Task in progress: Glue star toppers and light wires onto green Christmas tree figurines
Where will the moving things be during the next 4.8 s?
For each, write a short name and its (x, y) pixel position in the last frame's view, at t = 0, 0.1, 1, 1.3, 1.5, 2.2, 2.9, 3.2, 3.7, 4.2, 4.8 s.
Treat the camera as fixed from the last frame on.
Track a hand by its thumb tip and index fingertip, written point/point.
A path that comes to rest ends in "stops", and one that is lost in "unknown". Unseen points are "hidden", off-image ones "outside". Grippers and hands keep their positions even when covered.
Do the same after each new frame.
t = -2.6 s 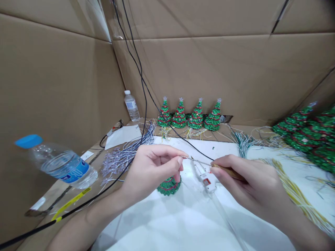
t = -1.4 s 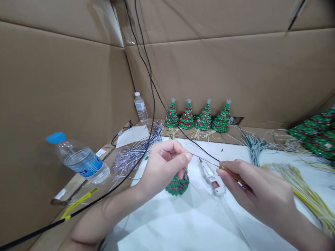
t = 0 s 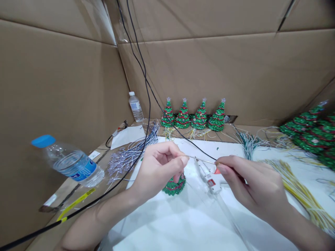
left hand: (187, 160)/(182, 168) (187, 160)/(181, 168) (188, 161)/(183, 168) (188, 160)/(183, 168) (188, 161)/(183, 167) (190, 163)/(183, 168) (192, 164)/(185, 169) (191, 165)/(186, 170) (192, 166)/(186, 171) stops
right hand: (221, 166)/(218, 172) (220, 166)/(218, 172) (219, 166)/(220, 169) (220, 165)/(220, 169) (220, 165)/(220, 169) (222, 164)/(219, 169) (223, 164)/(220, 168) (223, 164)/(221, 169) (223, 164)/(221, 169) (224, 164)/(221, 167) (224, 163)/(221, 166)

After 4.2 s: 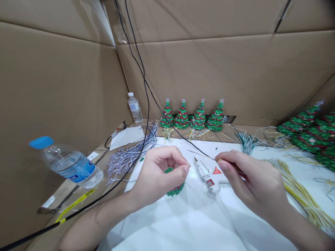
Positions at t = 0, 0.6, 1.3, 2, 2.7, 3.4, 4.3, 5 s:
wooden-handled needle tool: (219, 160) (219, 160) (221, 159) (216, 167) (217, 174) stops
left hand: (190, 167)/(184, 173) (189, 168)/(186, 174) (188, 164)/(182, 181) (187, 160)/(191, 159) (195, 162)/(194, 168) (193, 167)/(193, 168) (184, 167)/(192, 175) (191, 167)/(190, 173)
right hand: (222, 164)/(219, 167) (222, 163)/(219, 166) (223, 159)/(220, 168) (215, 166)/(216, 178) (211, 177)/(218, 184) (212, 178)/(217, 188) (215, 177)/(220, 187) (216, 177)/(219, 185)

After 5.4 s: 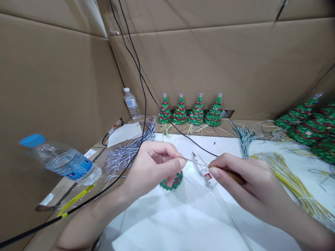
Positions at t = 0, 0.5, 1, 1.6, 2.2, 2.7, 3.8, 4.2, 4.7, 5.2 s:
left hand: (186, 164)/(180, 170) (189, 161)/(186, 166) (187, 159)/(183, 168) (187, 160)/(184, 169) (188, 158)/(186, 167) (187, 158)/(185, 167) (187, 159)/(184, 166) (186, 159)/(183, 165) (187, 160)/(185, 164) (186, 157)/(183, 164)

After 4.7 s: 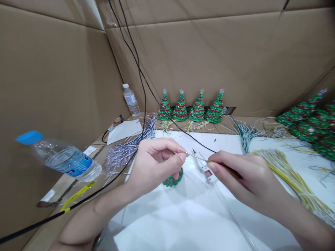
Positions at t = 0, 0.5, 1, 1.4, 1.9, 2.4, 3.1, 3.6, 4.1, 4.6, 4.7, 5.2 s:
wooden-handled needle tool: (213, 162) (212, 164) (212, 163) (211, 164) (210, 163) (211, 163) (212, 162) (212, 161) (212, 160) (213, 164) (215, 167) (222, 169)
left hand: (187, 157)/(186, 162) (187, 154)/(184, 161) (187, 155)/(184, 161) (187, 154)/(184, 161) (186, 156)/(183, 163) (188, 155)/(185, 162) (190, 152)/(183, 157) (187, 146)/(179, 167) (189, 151)/(183, 146) (190, 150)/(178, 157) (191, 152)/(179, 158) (170, 139)/(167, 148)
right hand: (211, 165)/(211, 173) (211, 168)/(212, 173) (211, 167)/(211, 175) (209, 169)/(210, 175) (210, 168)/(208, 174) (211, 165)/(209, 173) (210, 166)/(211, 172) (213, 163)/(212, 172) (212, 161)/(210, 171) (214, 162)/(211, 177) (214, 161)/(211, 181) (222, 161)/(218, 188)

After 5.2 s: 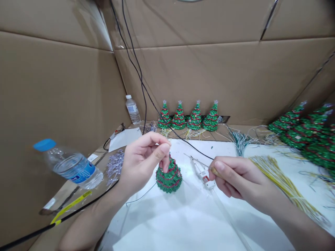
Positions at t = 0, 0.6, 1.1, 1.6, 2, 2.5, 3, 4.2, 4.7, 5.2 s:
left hand: (171, 144)/(169, 152) (176, 166)/(178, 173) (175, 167)/(178, 176) (173, 166)/(177, 175) (164, 153)/(167, 164) (171, 154)/(174, 160) (175, 162)/(177, 170) (172, 167)/(172, 168) (172, 168)/(173, 172) (178, 173)/(174, 178)
right hand: (213, 163)/(212, 187) (207, 172)/(211, 188) (207, 173)/(210, 188) (207, 171)/(212, 187) (210, 168)/(212, 182) (212, 166)/(216, 187) (209, 169)/(210, 181) (209, 172)/(210, 175) (209, 173)/(210, 178) (206, 174)/(215, 183)

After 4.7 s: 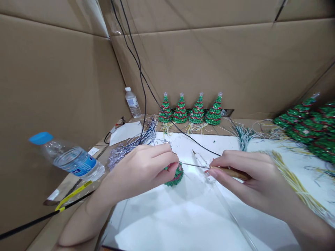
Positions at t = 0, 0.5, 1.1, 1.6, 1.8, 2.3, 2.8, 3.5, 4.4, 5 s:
wooden-handled needle tool: (215, 169) (213, 169) (215, 172) (219, 169) (220, 169) (221, 167) (217, 164) (219, 162) (219, 165) (218, 164)
left hand: (173, 163)/(174, 167) (179, 168)/(175, 173) (176, 163)/(177, 169) (180, 153)/(178, 165) (184, 160)/(186, 160) (189, 157)/(187, 158) (188, 153)/(179, 160) (186, 156)/(179, 161) (189, 156)/(190, 157) (187, 152)/(186, 159)
right hand: (212, 169)/(214, 174) (209, 169)/(218, 179) (213, 176)/(221, 190) (215, 174)/(222, 178) (214, 172)/(222, 175) (218, 167)/(225, 176) (219, 166)/(219, 173) (221, 165)/(223, 171) (216, 166)/(223, 171) (215, 165)/(219, 168)

